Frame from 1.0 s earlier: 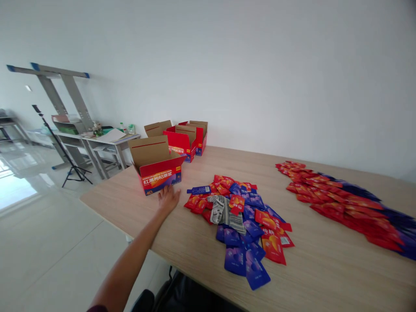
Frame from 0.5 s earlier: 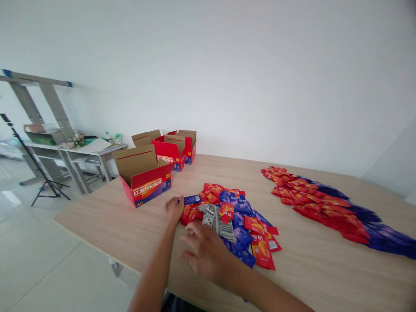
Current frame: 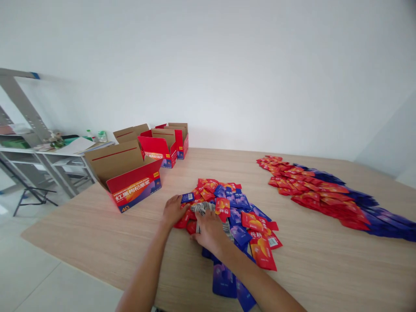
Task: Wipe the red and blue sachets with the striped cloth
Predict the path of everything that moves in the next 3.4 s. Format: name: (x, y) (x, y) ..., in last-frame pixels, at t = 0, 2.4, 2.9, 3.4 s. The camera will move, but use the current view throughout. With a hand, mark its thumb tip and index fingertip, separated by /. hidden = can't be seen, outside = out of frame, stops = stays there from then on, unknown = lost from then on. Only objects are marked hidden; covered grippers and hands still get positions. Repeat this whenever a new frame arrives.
grey striped cloth: (207, 211) (219, 200) (218, 200) (199, 219)
right hand: (193, 238)/(196, 215) (218, 188)/(218, 190) (214, 196)/(207, 189) (196, 211)/(203, 194)

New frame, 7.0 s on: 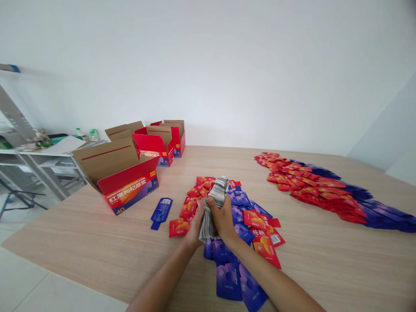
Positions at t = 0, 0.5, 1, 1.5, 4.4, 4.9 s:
grey striped cloth: (213, 208) (220, 203) (225, 196) (204, 211) (188, 215) (202, 208)
red sachet: hidden (210, 204) (213, 218) (195, 201) hidden (194, 215)
right hand: (209, 197)/(216, 192) (216, 191)/(218, 189) (223, 185)/(224, 183) (194, 211)/(211, 188) (189, 222)/(187, 204) (207, 207)/(201, 200)

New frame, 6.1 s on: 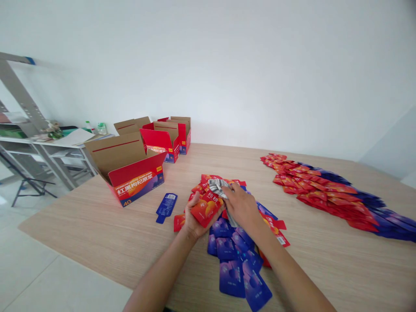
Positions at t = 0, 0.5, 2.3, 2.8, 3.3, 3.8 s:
grey striped cloth: (220, 189) (210, 196) (222, 208) (220, 212) (198, 203) (203, 201)
red sachet: (207, 208) (206, 222) (210, 202) (208, 202) (198, 193) (189, 185)
left hand: (200, 191)/(214, 190) (205, 194)/(210, 190) (215, 199)/(208, 209) (207, 192)/(209, 202) unknown
right hand: (227, 197)/(221, 189) (214, 201)/(212, 194) (219, 190)/(219, 191) (215, 196)/(218, 196) (207, 209)/(200, 198) (214, 205)/(205, 196)

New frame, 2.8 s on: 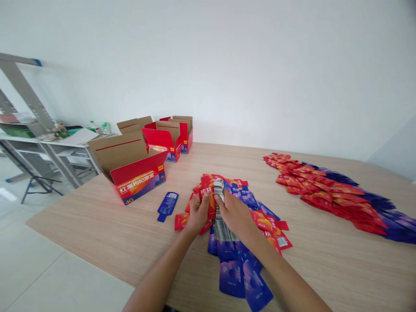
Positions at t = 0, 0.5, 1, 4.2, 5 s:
grey striped cloth: (221, 212) (199, 202) (204, 201) (210, 224) (228, 211)
red sachet: (209, 202) (199, 193) (190, 185) (165, 204) (165, 204)
red sachet: (181, 222) (181, 222) (181, 222) (202, 198) (217, 219)
right hand: (216, 196)/(218, 196) (207, 209)/(201, 198) (215, 205)/(205, 196) (202, 206)/(211, 185) (227, 187)/(228, 189)

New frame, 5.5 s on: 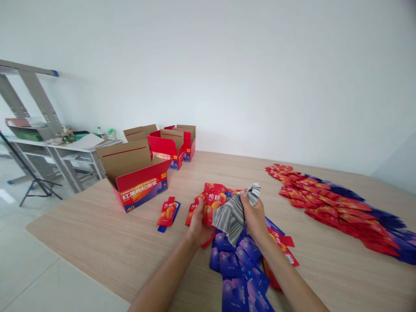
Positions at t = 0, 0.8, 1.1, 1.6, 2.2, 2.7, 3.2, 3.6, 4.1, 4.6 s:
grey striped cloth: (233, 216) (229, 225) (220, 231) (226, 225) (215, 239) (231, 228) (233, 228) (237, 231) stops
red sachet: (213, 206) (214, 212) (207, 212) (216, 212) (208, 204) (216, 212) (216, 210) (217, 212) (217, 213) (221, 212)
left hand: (204, 196)/(222, 199) (212, 202)/(229, 203) (200, 197)/(221, 197) (205, 200)/(230, 200) (197, 195)/(214, 193) (211, 200)/(224, 200) (211, 202)/(222, 202) (212, 202)/(222, 203) (215, 206)/(220, 210) (223, 217)/(227, 203)
right hand: (242, 191)/(241, 193) (224, 202)/(233, 192) (214, 209)/(225, 191) (224, 202)/(236, 190) (211, 218)/(217, 207) (226, 203)/(234, 196) (224, 203)/(228, 195) (225, 207)/(227, 198) (227, 204)/(230, 191) (229, 205)/(232, 201)

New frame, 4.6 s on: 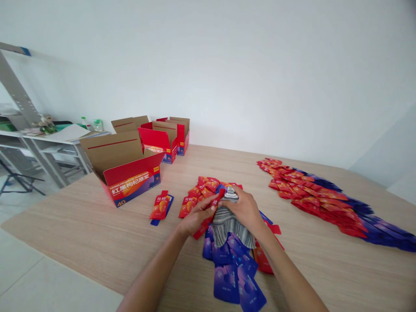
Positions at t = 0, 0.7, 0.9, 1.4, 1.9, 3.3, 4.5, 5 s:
grey striped cloth: (229, 222) (238, 215) (242, 219) (210, 234) (209, 236) (213, 232) (252, 211) (249, 214)
red sachet: (214, 205) (216, 215) (210, 210) (205, 203) hidden (199, 205) (152, 197) (147, 205)
left hand: (217, 209)/(220, 196) (218, 207)/(222, 201) (208, 198)/(212, 201) (207, 200)/(219, 201) unknown
right hand: (222, 198)/(225, 194) (235, 189)/(244, 191) (236, 196)/(243, 193) (202, 209)/(208, 210) (203, 206)/(210, 207) (208, 205)/(213, 203) (249, 184)/(256, 188) (256, 201)/(257, 193)

